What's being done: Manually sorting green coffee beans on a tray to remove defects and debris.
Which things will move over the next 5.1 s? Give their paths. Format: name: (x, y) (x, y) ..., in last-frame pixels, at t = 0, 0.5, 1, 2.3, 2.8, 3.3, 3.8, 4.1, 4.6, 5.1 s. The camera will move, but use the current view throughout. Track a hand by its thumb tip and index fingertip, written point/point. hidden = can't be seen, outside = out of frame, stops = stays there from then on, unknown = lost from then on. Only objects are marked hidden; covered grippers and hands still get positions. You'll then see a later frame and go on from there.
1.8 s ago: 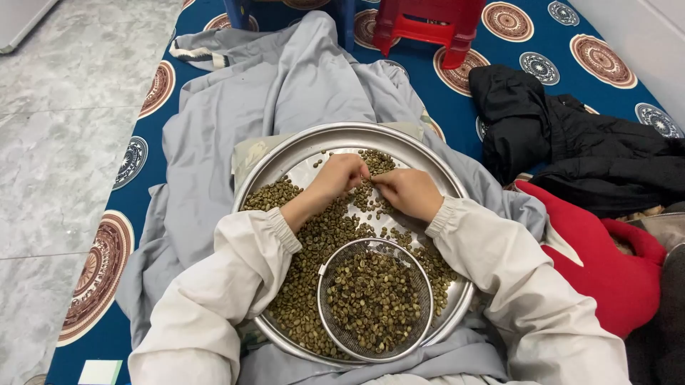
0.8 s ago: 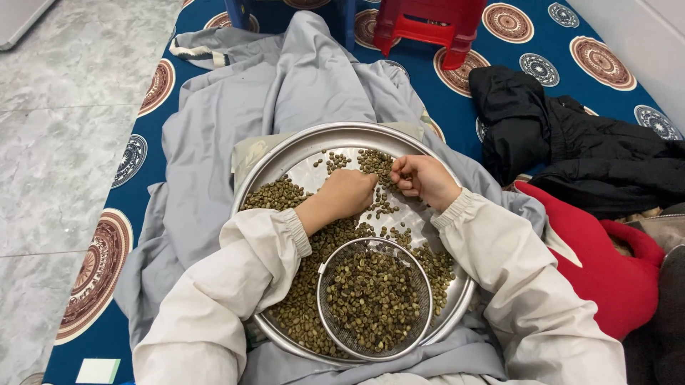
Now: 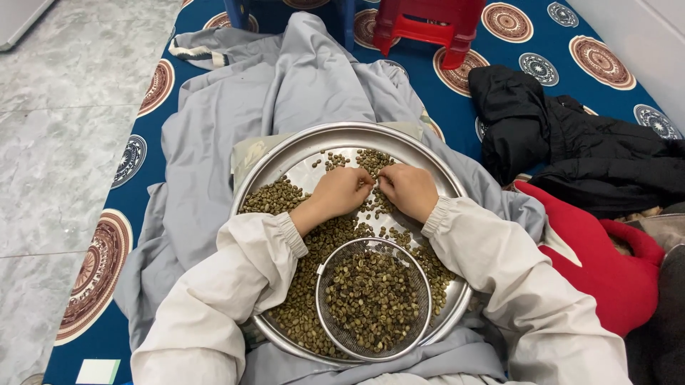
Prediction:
small handful of green coffee beans: (366, 183) (371, 185) (360, 178) (365, 183) (350, 173) (360, 179) (366, 178) (363, 175) (373, 194) (370, 187)
small handful of green coffee beans: (381, 178) (392, 171) (388, 175) (377, 177) (381, 181) (384, 177) (373, 170) (372, 191) (400, 165) (404, 184)
left hand: (367, 189)/(369, 186) (372, 192)/(369, 188) (360, 181)/(365, 193) (364, 187)/(363, 186) (348, 173)/(350, 170) (358, 182)/(356, 180) (370, 156)/(379, 180) (367, 163)/(367, 185) (372, 197)/(376, 194) (374, 191)/(364, 188)
right hand: (383, 179)/(381, 176) (400, 175)/(388, 176) (388, 177)/(383, 174) (385, 182)/(376, 176) (384, 181)/(381, 181) (382, 184)/(383, 179) (370, 171)/(366, 168) (379, 194)/(372, 190) (399, 157)/(393, 163) (408, 191)/(402, 186)

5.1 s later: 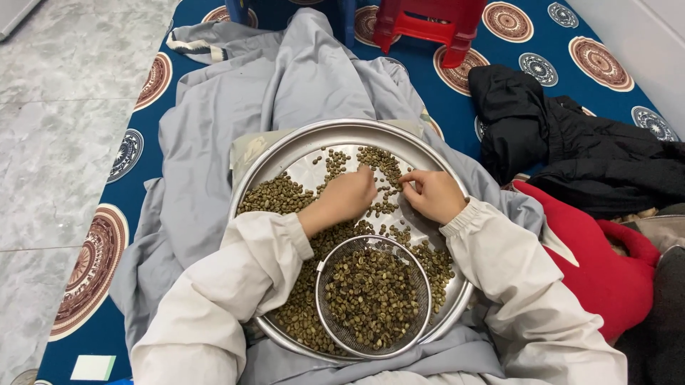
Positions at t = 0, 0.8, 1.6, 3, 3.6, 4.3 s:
small handful of green coffee beans: (370, 184) (367, 196) (361, 195) (353, 181) (352, 180) (386, 173)
small handful of green coffee beans: (405, 182) (374, 198) (414, 177) (418, 168) (402, 169) (397, 175)
left hand: (375, 189)/(365, 185) (359, 201)/(361, 202) (355, 200)/(354, 199) (356, 179)/(359, 178) (357, 179)/(361, 180) (379, 173)/(387, 171)
right hand: (409, 189)/(403, 184) (376, 204)/(371, 197) (420, 175)/(412, 178) (418, 151)/(412, 164) (396, 172)/(399, 170) (400, 183)/(398, 175)

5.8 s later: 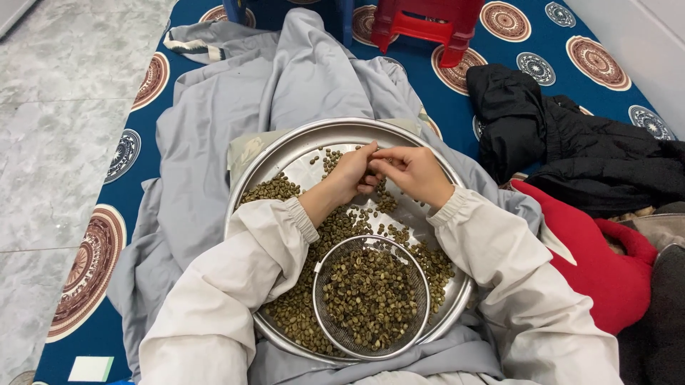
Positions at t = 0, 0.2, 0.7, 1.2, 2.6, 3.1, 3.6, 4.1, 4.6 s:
small handful of green coffee beans: (368, 168) (365, 161) (367, 161) (367, 164) (391, 180) (397, 180) (379, 165) stops
small handful of green coffee beans: (372, 160) (395, 159) (389, 167) (393, 156) (402, 173) (407, 166) (399, 159) (392, 150) (418, 169)
left hand: (372, 142)/(387, 160) (367, 140)/(373, 164) (372, 141)/(373, 166) (373, 140)/(365, 161) (390, 182)/(391, 183) (389, 181)/(390, 178) (384, 155)/(384, 160) (388, 147)/(379, 165) (388, 143)/(370, 162)
right hand: (376, 165)/(373, 157) (398, 163)/(396, 158) (388, 170)/(391, 171) (395, 158)/(392, 155) (407, 174)/(403, 172) (405, 168)/(408, 166) (397, 163)/(395, 159) (394, 155)/(391, 154) (424, 174)/(419, 166)

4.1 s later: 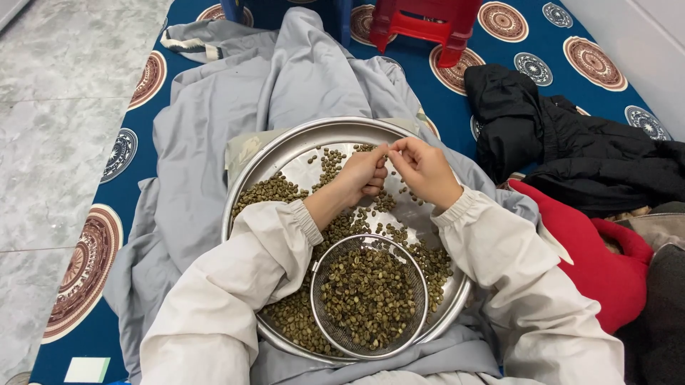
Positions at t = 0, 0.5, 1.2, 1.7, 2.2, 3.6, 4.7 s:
small handful of green coffee beans: (392, 151) (417, 170) (388, 165) (408, 171) (406, 163) (407, 171) (436, 156)
right hand: (393, 155)/(390, 154) (423, 174)/(418, 166) (392, 172)/(392, 166) (411, 173)/(412, 167) (408, 165)/(407, 162) (412, 173)/(405, 168) (433, 152)/(429, 154)

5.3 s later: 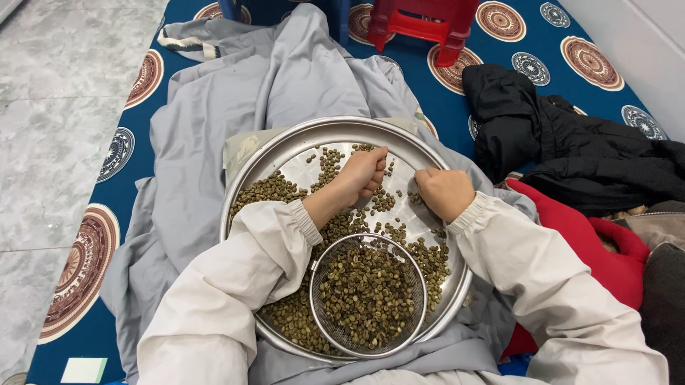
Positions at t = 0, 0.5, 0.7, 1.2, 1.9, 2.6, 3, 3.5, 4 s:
small handful of green coffee beans: (378, 167) (378, 168) (379, 169) (379, 169) (378, 168) (373, 163) (372, 163) (354, 177) hidden
small handful of green coffee beans: (418, 176) (431, 173) (427, 189) (442, 170) (423, 169) (392, 171) (396, 160) hidden hidden
left hand: (385, 150)/(375, 165) (386, 151)/(374, 166) (387, 151)/(375, 166) (387, 152)/(376, 167) (385, 150)/(375, 166) (380, 147)/(369, 161) (379, 145)/(369, 160) (362, 153)/(346, 180) (352, 218)/(338, 256)
right hand: (423, 179)/(425, 179) (443, 171)/(430, 175) (433, 193)/(427, 188) (449, 162)/(441, 163) (423, 177)/(421, 175) (395, 175)/(393, 173) (400, 159)/(394, 160) (363, 276)/(337, 255) (401, 286)/(378, 272)

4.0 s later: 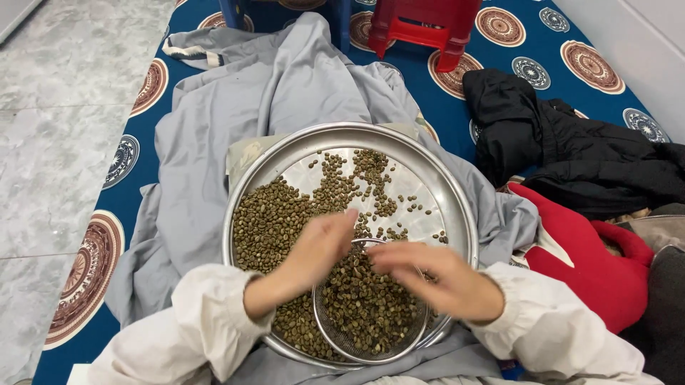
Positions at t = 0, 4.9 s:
right hand: (398, 277)/(375, 264) (389, 158)/(383, 155)

